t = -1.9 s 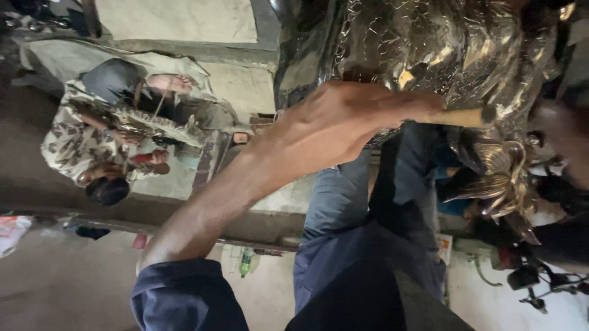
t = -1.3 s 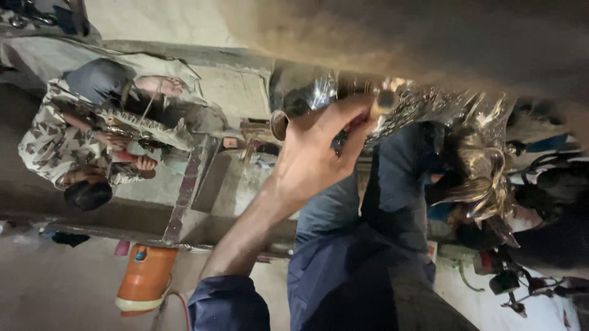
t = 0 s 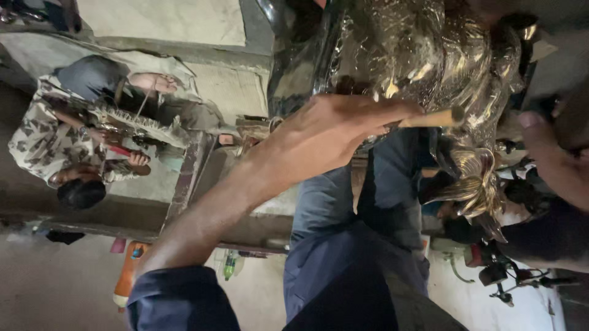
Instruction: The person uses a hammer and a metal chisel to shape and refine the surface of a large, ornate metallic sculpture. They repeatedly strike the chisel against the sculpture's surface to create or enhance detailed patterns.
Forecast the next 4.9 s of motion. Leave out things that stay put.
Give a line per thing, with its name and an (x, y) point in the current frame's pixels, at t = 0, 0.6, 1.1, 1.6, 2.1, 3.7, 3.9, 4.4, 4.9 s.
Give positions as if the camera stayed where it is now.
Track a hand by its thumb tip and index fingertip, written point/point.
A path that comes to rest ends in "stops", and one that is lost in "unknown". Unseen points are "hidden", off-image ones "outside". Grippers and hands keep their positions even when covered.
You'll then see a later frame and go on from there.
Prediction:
small chisel with tan handle: (423, 120) (380, 112) (427, 138) (432, 123) (430, 129) (419, 140) (413, 143) (396, 108) (405, 119)
dark wooden mallet bar: hidden (423, 45) (501, 124) (537, 128) (548, 127) (545, 93) (552, 111) (535, 75) (489, 79)
left hand: (373, 126)/(409, 113) (365, 134)/(364, 114) (382, 130)/(422, 130) (392, 123)/(434, 116) (380, 126)/(421, 125) (364, 128)/(411, 126) (360, 127)/(405, 130) (372, 129)/(394, 104) (371, 131)/(399, 109)
right hand: (509, 113)/(514, 112) (522, 68)/(530, 68) (497, 152)/(508, 152) (476, 148)/(482, 157) (488, 136)/(492, 141) (496, 151)/(505, 134) (507, 141)/(496, 130) (484, 148)/(506, 134) (487, 128)/(510, 120)

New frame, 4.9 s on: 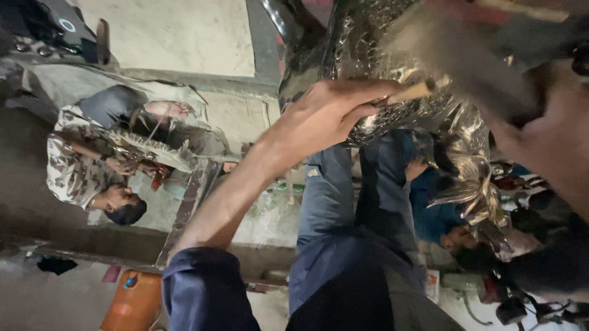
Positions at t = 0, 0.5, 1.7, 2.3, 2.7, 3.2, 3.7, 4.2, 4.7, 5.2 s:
small chisel with tan handle: (403, 96) (372, 91) outside hidden hidden hidden hidden hidden (287, 310) (436, 95)
dark wooden mallet bar: (474, 69) (461, 28) (522, 152) (505, 212) (506, 236) (495, 243) (489, 240) (473, 199) (520, 172) (525, 135)
left hand: (373, 111)/(397, 87) (357, 115)/(359, 88) unknown
right hand: (478, 111)/(498, 105) (481, 89)/(508, 61) (467, 216)/(489, 190) (456, 238)/(484, 220) (449, 251)/(483, 229) (451, 259)/(467, 252) (451, 259)/(496, 224) (438, 228)/(445, 219) (463, 204)/(474, 199) (483, 156)/(496, 143)

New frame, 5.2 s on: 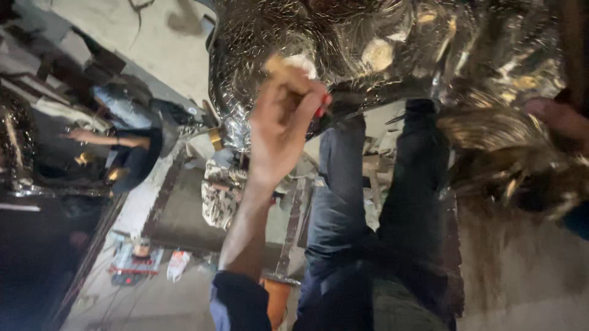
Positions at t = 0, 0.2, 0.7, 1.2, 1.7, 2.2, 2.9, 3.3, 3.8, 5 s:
small chisel with tan handle: (293, 78) (314, 48) (251, 71) (423, 25) (450, 14) (469, 15) (447, 37) (482, 26) (470, 34) hidden
dark wooden mallet bar: (574, 51) (540, 11) (483, 29) (557, 2) outside outside (452, 27) (516, 8) (477, 27) (411, 73)
left hand: (312, 95)/(305, 72) (330, 76)/(313, 37) (272, 59)/(251, 43) (417, 60)/(419, 19) (437, 44)/(439, 8) (432, 45)/(454, 8) (439, 48)/(439, 25) (435, 52)/(464, 21) (437, 57)/(456, 24) (423, 79)/(414, 70)
right hand: (499, 109)/(529, 81) (482, 75)/(502, 42) (455, 103)/(451, 91) (500, 67)/(512, 54) (539, 22)/(537, 17) outside outside outside (540, 14)/(532, 9) (510, 31)/(509, 13)

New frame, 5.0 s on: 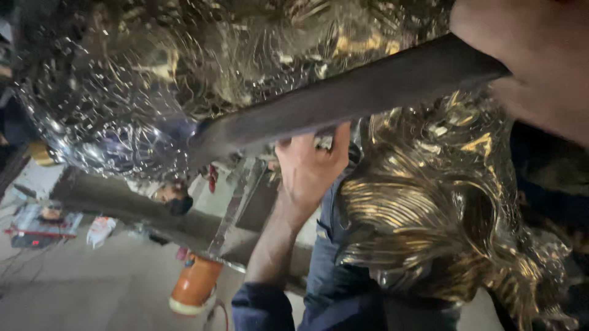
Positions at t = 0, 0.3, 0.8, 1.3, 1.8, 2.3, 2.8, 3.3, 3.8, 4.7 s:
small chisel with tan handle: hidden hidden (363, 93) (322, 123) (374, 91) (382, 91) (378, 89) (337, 105) (349, 102) (373, 101)
dark wooden mallet bar: (350, 97) (378, 76) (421, 51) (369, 32) (458, 30) (528, 70) (542, 46) (392, 23) (373, 41) (500, 38)
left hand: (346, 120)/(336, 109) (343, 116)/(343, 101) (351, 96)/(364, 67) (342, 116)/(323, 113) (356, 109)/(362, 83) (353, 110)/(389, 88) (343, 107)/(364, 87) (342, 116)/(333, 105) (347, 116)/(340, 105) (352, 119)/(358, 92)
right hand: (460, 79)/(466, 54) (462, 80)/(468, 53) (468, 68)/(474, 38) (463, 70)/(468, 38) (499, 79)/(507, 44) (490, 139)/(504, 109) (497, 87)/(513, 49) (494, 87)/(513, 48) (499, 101)/(521, 64) (502, 106)/(519, 65)

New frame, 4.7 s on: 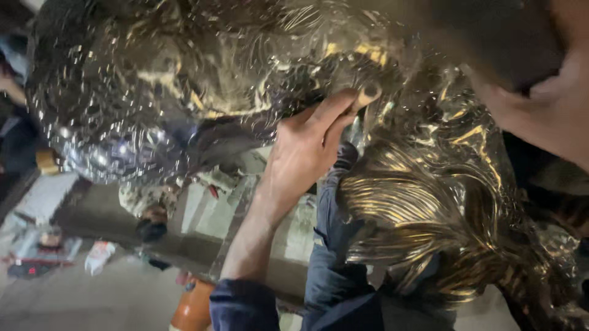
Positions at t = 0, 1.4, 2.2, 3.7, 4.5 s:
small chisel with tan handle: (364, 98) (319, 155) hidden (321, 154) (391, 114)
dark wooden mallet bar: (479, 37) (321, 127) (426, 81) (309, 138) (472, 82)
left hand: (346, 117)/(350, 91) (333, 134)/(324, 127) (331, 125)/(333, 112) (332, 139)/(327, 132) (333, 122)/(372, 103)
right hand: (489, 99)/(499, 60) (433, 97)/(432, 77) (452, 92)/(454, 75) (390, 118)/(392, 94) (469, 128)/(467, 99)

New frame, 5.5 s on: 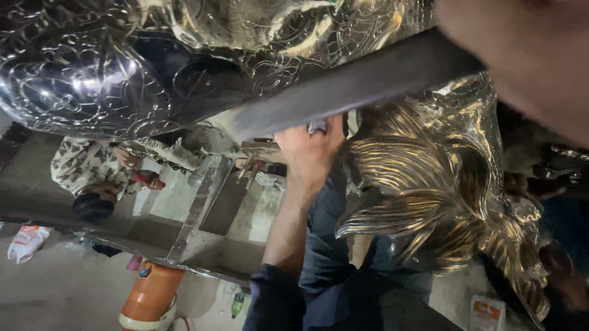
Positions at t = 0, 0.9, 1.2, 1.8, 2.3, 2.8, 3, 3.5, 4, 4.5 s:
small chisel with tan handle: (318, 126) (382, 83) (390, 59) (409, 4) (426, 25) (408, 40) (406, 57) (393, 80) (384, 45) (367, 42)
dark wooden mallet bar: (359, 85) (425, 52) (393, 79) (500, 54) (478, 46) (478, 33) (430, 43) (402, 52) (431, 23) (395, 41)
left hand: (331, 102)/(324, 95) (346, 94)/(367, 74) (340, 97)/(342, 84) (379, 40)/outside (384, 47)/(431, 1) (373, 60)/(410, 22) (374, 59)/(414, 38) (356, 65)/(397, 65) (360, 57)/(379, 29) (358, 60)/(368, 25)
right hand: (456, 80)/(463, 44) (479, 93)/(503, 62) (495, 102)/(521, 79) (449, 107)/(463, 88) (463, 84)/(466, 72) (453, 102)/(476, 80) (438, 119)/(469, 104) (425, 126)/(452, 116) (457, 108)/(475, 89) (455, 127)/(480, 81)

